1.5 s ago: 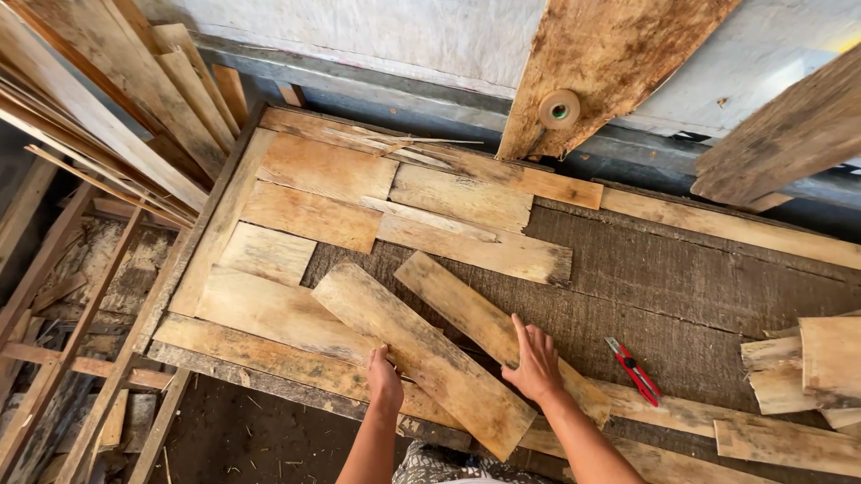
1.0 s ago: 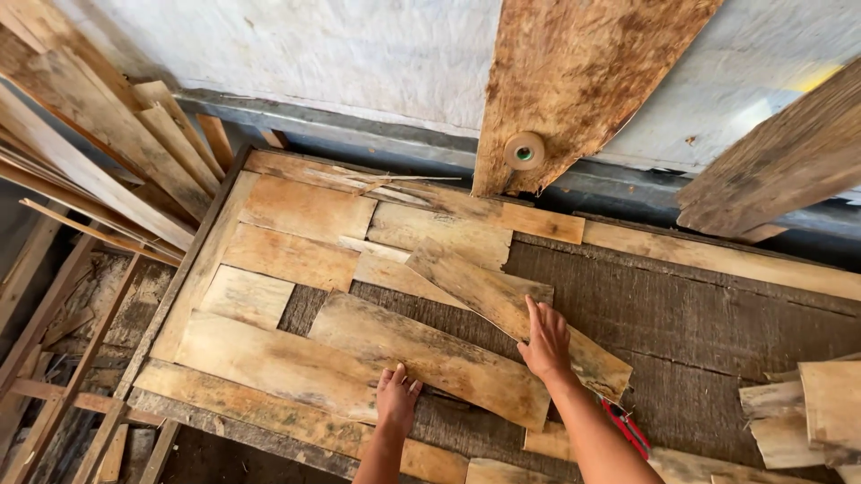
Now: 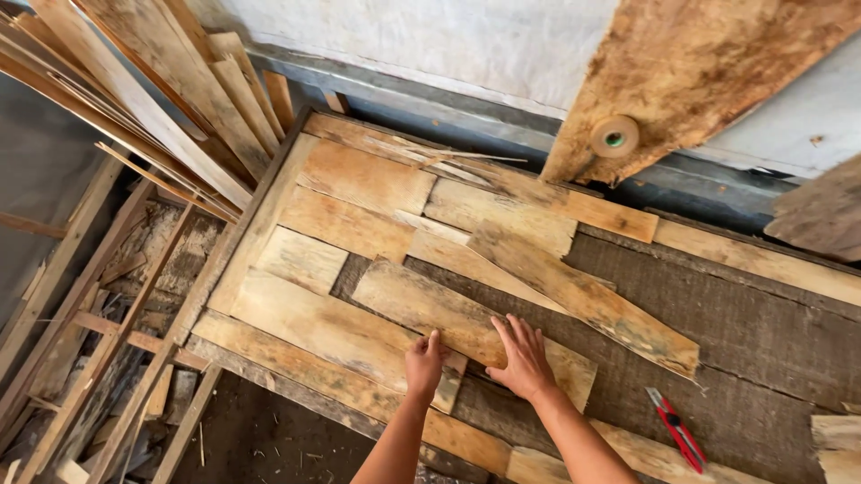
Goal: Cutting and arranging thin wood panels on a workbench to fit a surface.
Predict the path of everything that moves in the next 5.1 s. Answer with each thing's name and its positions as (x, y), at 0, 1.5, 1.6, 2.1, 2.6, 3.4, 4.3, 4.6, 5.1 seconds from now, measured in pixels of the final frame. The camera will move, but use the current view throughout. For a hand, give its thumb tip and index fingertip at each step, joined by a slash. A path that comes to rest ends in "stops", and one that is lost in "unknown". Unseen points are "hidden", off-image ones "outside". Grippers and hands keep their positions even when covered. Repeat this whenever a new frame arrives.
wide rectangular wood veneer panel: (471, 329) (436, 317) stops
left hand: (436, 332)/(442, 343) (393, 337)/(386, 302) (392, 338)/(386, 301) (426, 349)/(426, 308) (426, 344)/(425, 308) (424, 344)/(424, 308) (417, 341)/(428, 306) stops
right hand: (487, 372)/(495, 317) (459, 350)/(466, 306) (458, 351)/(467, 306) (459, 349)/(479, 321) (445, 353)/(477, 322) (517, 372)/(529, 342) (507, 373)/(537, 348) stops

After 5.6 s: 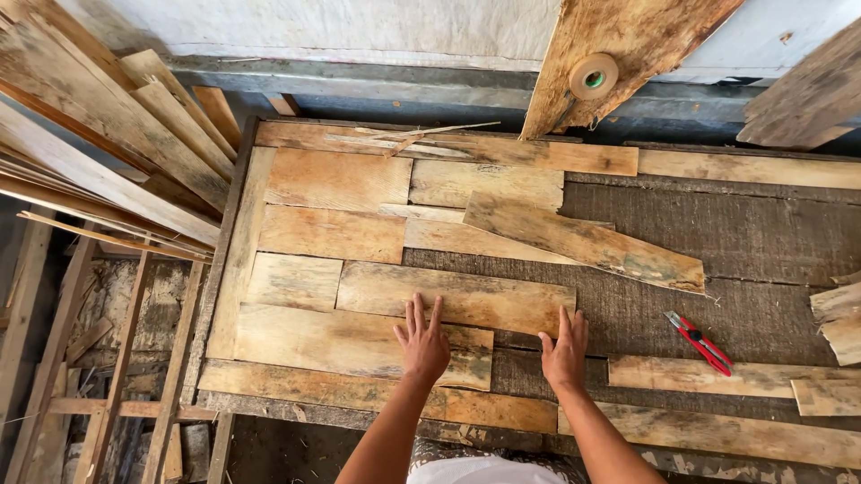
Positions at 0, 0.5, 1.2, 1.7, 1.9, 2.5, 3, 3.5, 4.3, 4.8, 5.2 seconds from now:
red utility knife: (700, 342) (700, 342) (700, 342) (700, 342) (704, 337) (685, 332) (584, 332) (548, 333) (531, 337) stops
left hand: (435, 336)/(437, 296) (439, 335)/(435, 296) (439, 335)/(435, 296) (498, 353)/(464, 314) (491, 351)/(464, 317) (506, 333)/(504, 307) (499, 315)/(491, 291) (513, 319)/(504, 289) stops
right hand: (542, 334)/(563, 306) (537, 334)/(561, 306) (555, 338)/(565, 312) (662, 341)/(683, 323) (674, 342)/(694, 322) (678, 343)/(690, 329) (583, 342)/(579, 326) (554, 351)/(540, 327) (543, 348)/(525, 335) stops

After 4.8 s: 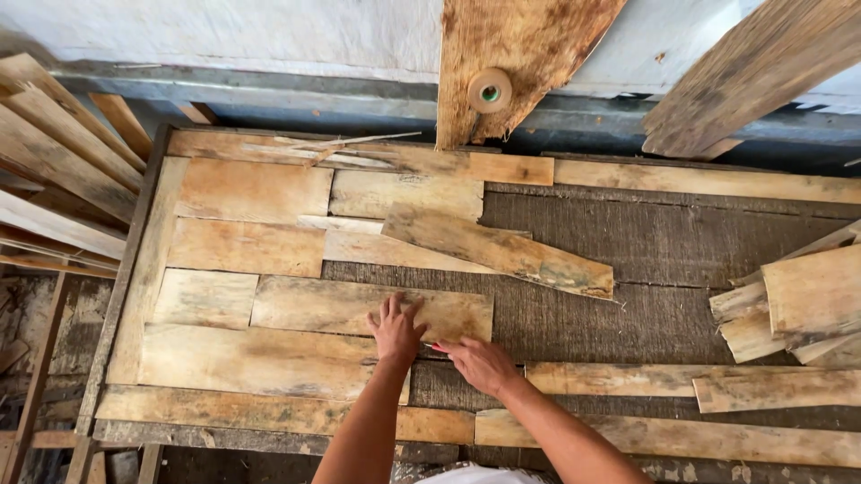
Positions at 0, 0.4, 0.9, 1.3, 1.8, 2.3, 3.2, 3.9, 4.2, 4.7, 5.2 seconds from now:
red utility knife: (439, 347) (438, 348) (444, 348) (447, 349) (454, 349) (460, 350) (477, 353) (453, 348) stops
right hand: (452, 360)/(437, 344) (452, 355)/(441, 344) (458, 357)/(446, 344) (460, 358)/(450, 343) (465, 356)/(455, 344) (472, 357)/(462, 345) (492, 361)/(482, 348) (464, 356)/(455, 346) (462, 355)/(451, 343) (459, 355)/(451, 343) (466, 351)/(454, 342)

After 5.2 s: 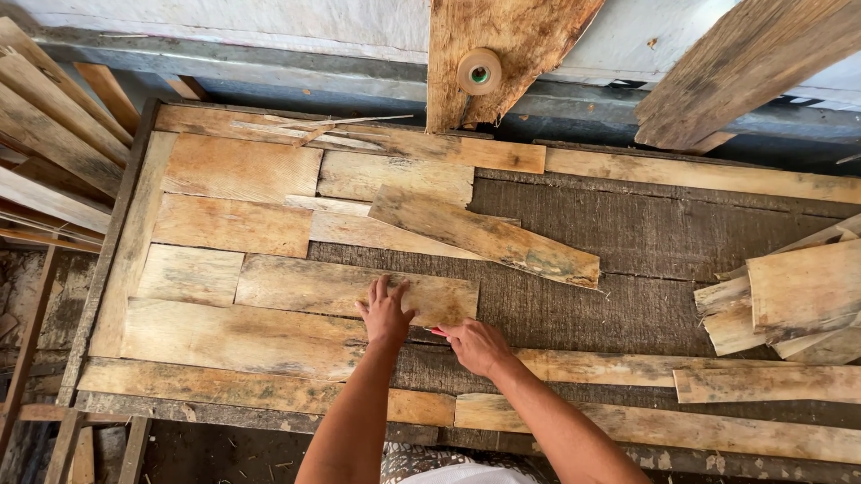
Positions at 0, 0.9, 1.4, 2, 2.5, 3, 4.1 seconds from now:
red utility knife: (439, 331) (447, 331) (455, 335) (475, 338) (492, 337) (444, 340) (462, 342)
right hand: (453, 337)/(442, 328) (460, 337)/(451, 329) (467, 342)/(458, 332) (489, 343)/(479, 335) (503, 344)/(493, 332) (454, 349)/(446, 333) (474, 350)/(465, 336)

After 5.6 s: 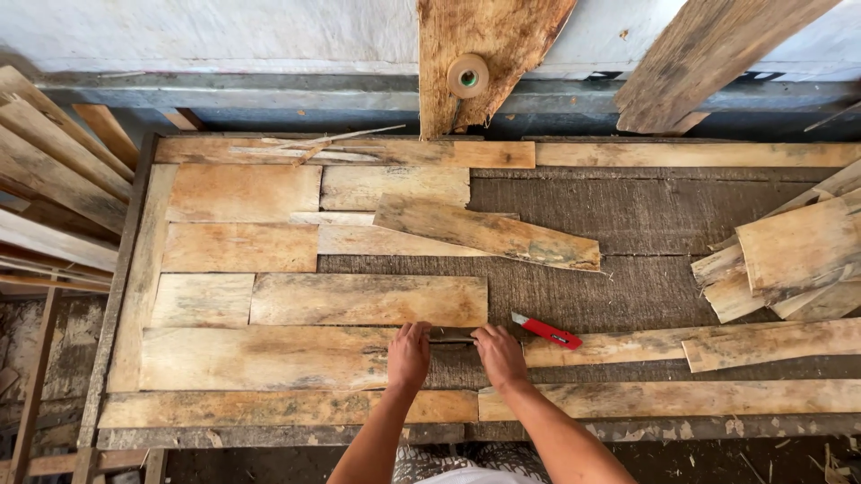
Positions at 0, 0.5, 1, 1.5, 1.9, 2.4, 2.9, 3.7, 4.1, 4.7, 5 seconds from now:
wide rectangular wood veneer panel: (369, 300) (369, 300) (369, 300) (369, 300) (369, 300) (369, 300) (369, 300) (417, 318) (415, 328) (410, 331) (409, 334)
red utility knife: (548, 331) (548, 331) (548, 331) (548, 331) (548, 331) (537, 319) (522, 306) (548, 277) (547, 277) (516, 288) (515, 289)
thin wood sliver: (451, 340) (483, 282) (507, 180) hidden hidden hidden hidden hidden hidden hidden hidden
left hand: (424, 332)/(427, 327) (445, 306)/(444, 300) (458, 243)/(455, 242) (437, 251)/(436, 254) (437, 298)/(425, 265) (424, 325)/(427, 269) (424, 320)/(429, 263) (479, 305)/(468, 276) (470, 305)/(482, 281) (469, 287)/(469, 281) (471, 294)/(472, 287)
right hand: (476, 342)/(475, 336) (483, 297)/(485, 295) (499, 192)/(500, 190) (497, 174)/(495, 170) (530, 282)/(532, 274) (536, 331)/(542, 313) (514, 315)/(524, 303) (522, 269)/(520, 281) (522, 270)/(520, 282) (507, 294)/(514, 283) (507, 295)/(514, 283)

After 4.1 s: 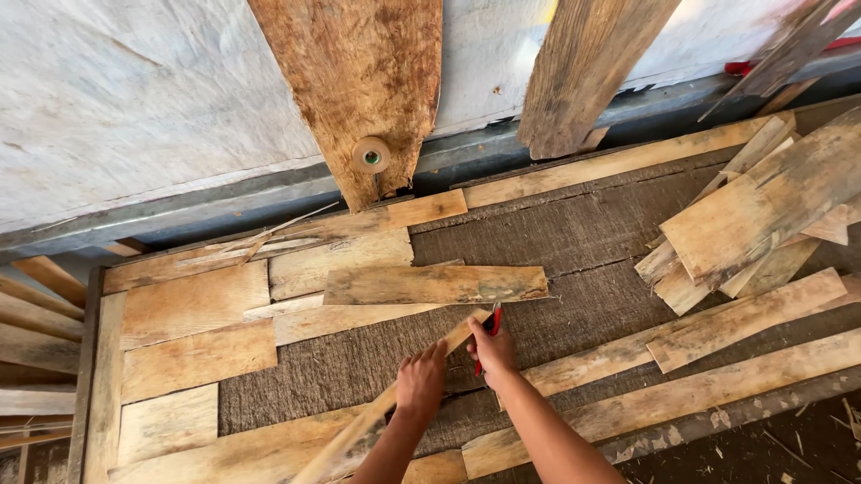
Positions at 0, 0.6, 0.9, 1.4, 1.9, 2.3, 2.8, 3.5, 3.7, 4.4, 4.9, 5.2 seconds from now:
red utility knife: (494, 325) (465, 344) (465, 346) (466, 344) (481, 334) (461, 351) (464, 346) (482, 334) (469, 343) (470, 344) (471, 339) (463, 348)
left hand: (433, 367)/(439, 340) (429, 349)/(429, 342) stops
right hand: (474, 321)/(475, 333) (462, 350)/(468, 336) (462, 351)/(468, 337) (465, 346)/(473, 337) (479, 333)/(485, 329) (461, 354)/(465, 348) (462, 350)/(470, 343) (480, 335)/(484, 325) (469, 347)/(472, 337) (468, 343)/(472, 338) (471, 340)/(475, 336) (464, 349)/(468, 345)

